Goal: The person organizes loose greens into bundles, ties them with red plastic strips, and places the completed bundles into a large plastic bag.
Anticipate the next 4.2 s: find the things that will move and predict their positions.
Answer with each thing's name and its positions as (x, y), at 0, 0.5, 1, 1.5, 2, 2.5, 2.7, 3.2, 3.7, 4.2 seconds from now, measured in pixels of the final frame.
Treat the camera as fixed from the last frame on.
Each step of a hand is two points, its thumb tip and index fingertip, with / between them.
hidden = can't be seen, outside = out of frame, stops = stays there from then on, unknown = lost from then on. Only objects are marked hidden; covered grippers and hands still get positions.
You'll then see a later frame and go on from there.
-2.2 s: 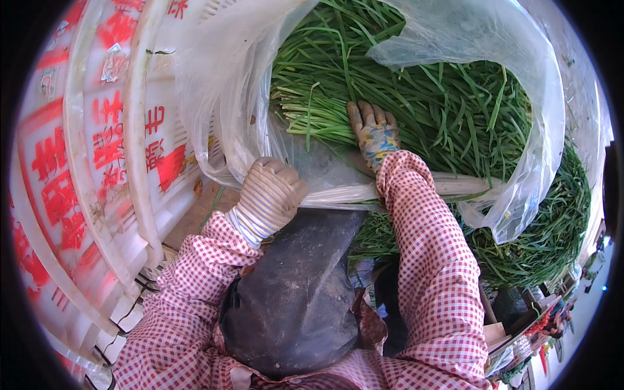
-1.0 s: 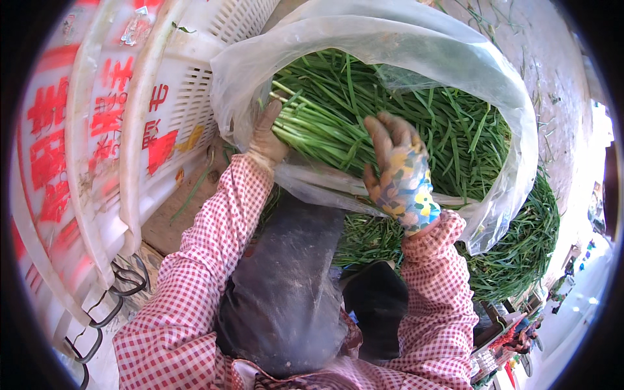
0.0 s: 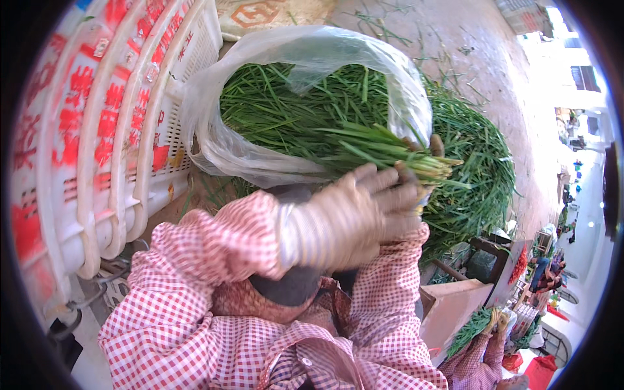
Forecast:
bunch of garlic chives: (380, 148) (452, 307) (504, 308) (502, 315) (523, 293) (552, 296) (543, 277) (541, 293) (537, 299) (523, 290)
left hand: (377, 257)/(421, 225) (433, 261)/(477, 275) (467, 334)/(494, 302) (463, 326)/(478, 309) (464, 297)/(480, 278) (451, 271)/(452, 249) (475, 294)/(477, 277) (420, 281)/(418, 278) (469, 289)/(466, 291) (456, 277)/(446, 287)
right hand: (410, 167)/(437, 141) (429, 338)/(467, 336) (492, 342)/(524, 299) (509, 326)/(519, 319) (559, 294)/(564, 288) (589, 287)/(590, 281) (572, 276)/(578, 271) (574, 294)/(578, 283) (557, 304)/(565, 289) (538, 293)/(547, 278)

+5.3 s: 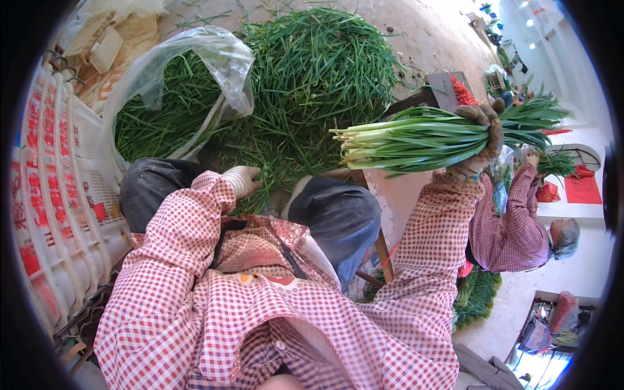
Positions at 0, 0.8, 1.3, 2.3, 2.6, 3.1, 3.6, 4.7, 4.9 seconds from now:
bunch of garlic chives: (444, 136) (438, 120) (421, 98) (459, 161) (400, 113) (314, 87) (145, 55) (345, 101) (309, 100)
left hand: (261, 182)/(263, 173) (297, 165)/(295, 160) (339, 118)/(335, 116) (436, 215)/(467, 176) (431, 151)/(439, 132) (330, 65)/(344, 62) (107, 48)/(137, 23) (343, 150)/(358, 149) (364, 123)/(374, 131)
right hand: (497, 129)/(500, 101) (492, 108)/(489, 95) (463, 79)/(459, 78) (460, 164)/(470, 153) (446, 117)/(459, 88) (385, 188)/(407, 163) (377, 152)/(380, 143) (354, 83)/(368, 95) (348, 97)/(363, 115)

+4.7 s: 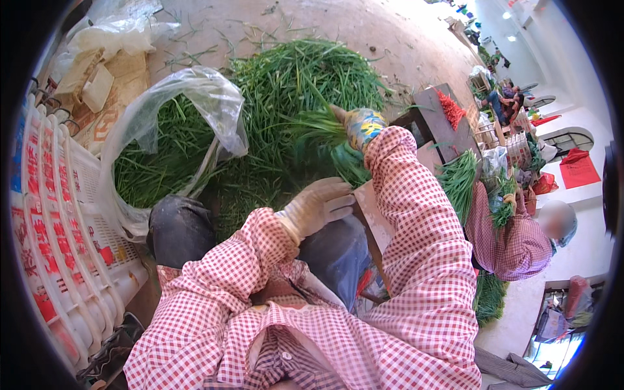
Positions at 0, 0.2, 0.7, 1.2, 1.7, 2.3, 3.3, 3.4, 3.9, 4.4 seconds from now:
bunch of garlic chives: (327, 132) (291, 136) (372, 177) (393, 204) (393, 201) (397, 204) (404, 206) (405, 207) (412, 189) (412, 189)
left hand: (329, 185)/(344, 182) (346, 156)/(358, 160) (379, 161)/(386, 162) (403, 146)/(398, 118) (377, 276)/(384, 272) (393, 252)/(421, 222) unknown
right hand: (332, 115)/(348, 123) (329, 131)/(346, 144) (410, 238)/(416, 210) (411, 267)/(424, 237) (401, 254)/(426, 227) (410, 265)/(431, 238) (399, 305)/(410, 283) (410, 265)/(438, 242) (423, 247)/(437, 216) (162, 124)/(178, 112)

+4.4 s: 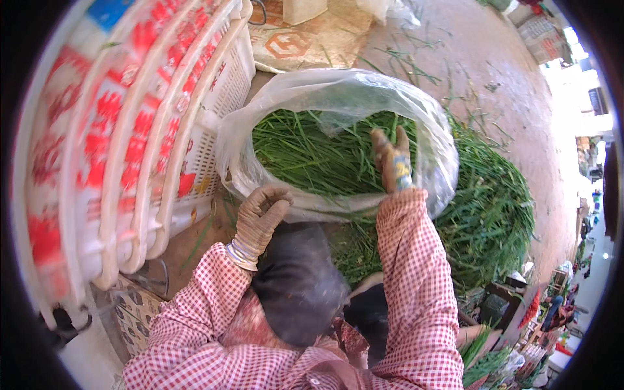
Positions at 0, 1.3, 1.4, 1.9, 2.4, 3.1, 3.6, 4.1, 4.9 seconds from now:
large clear plastic bag: (336, 146) (306, 141) (306, 146) (310, 147) (319, 152) (309, 164) (307, 173) (303, 173) (324, 154)
left hand: (286, 203)/(285, 189) (237, 142)/(224, 130) (239, 142)/(226, 131) (241, 161)/(228, 149) (246, 146)/(235, 134) (262, 150)/(259, 133) (247, 162)/(248, 164) (268, 155)/(270, 148) (255, 149)/(251, 146)
right hand: (376, 131)/(392, 129) (290, 97)/(281, 87) (292, 104)/(282, 93) (297, 147)/(282, 117) (297, 155)/(284, 129) (299, 155)/(286, 140) (290, 140)/(280, 129) (294, 137)/(284, 127) (285, 141)/(282, 118)

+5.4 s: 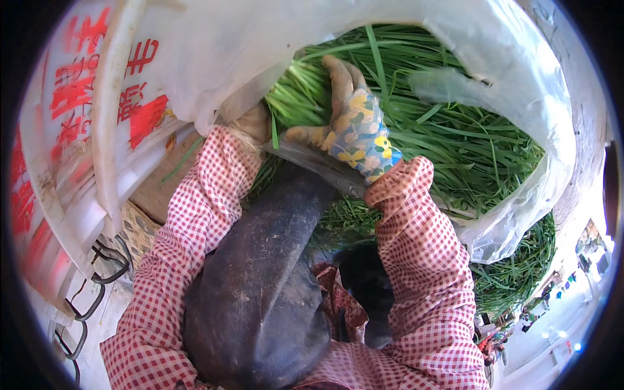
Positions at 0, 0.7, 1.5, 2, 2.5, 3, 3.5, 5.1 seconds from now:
bunch of garlic chives: (346, 107) (420, 171) (449, 196) (478, 316) (470, 388) outside outside outside
left hand: (247, 81)/(258, 52) (386, 263)/(420, 86) (406, 223)/(455, 159) (354, 149)/(394, 109) outside/(416, 389) outside outside (406, 359)/(420, 358)
right hand: (291, 137)/(322, 58) (373, 206)/(457, 109) (455, 201)/(486, 190) (489, 387)/(503, 379) outside outside outside unknown

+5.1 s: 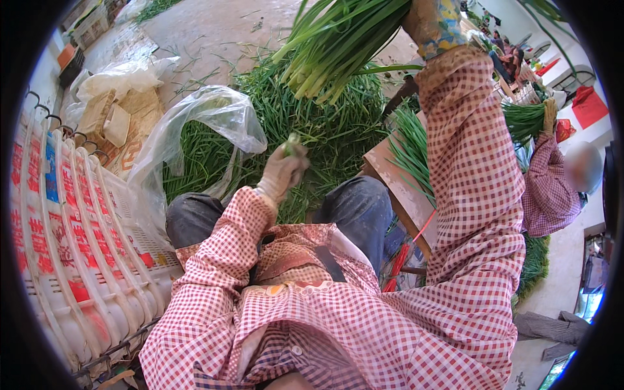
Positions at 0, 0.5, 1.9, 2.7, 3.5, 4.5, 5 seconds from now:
bunch of garlic chives: (375, 19) (375, 25) (204, 167) (188, 214) (211, 216) (219, 222) (217, 220)
left hand: (297, 160)/(301, 146) (302, 148)/(303, 152) (208, 183)/(217, 146) (196, 243)/(199, 204) (219, 236)/(210, 189) (212, 241)/(210, 196) (209, 250)/(205, 203)
right hand: outside (365, 22)/(376, 1) (303, 141)/(301, 120) (273, 139)/(271, 136) (259, 173)/(254, 166) (237, 194)/(232, 187) (288, 146)/(289, 139)

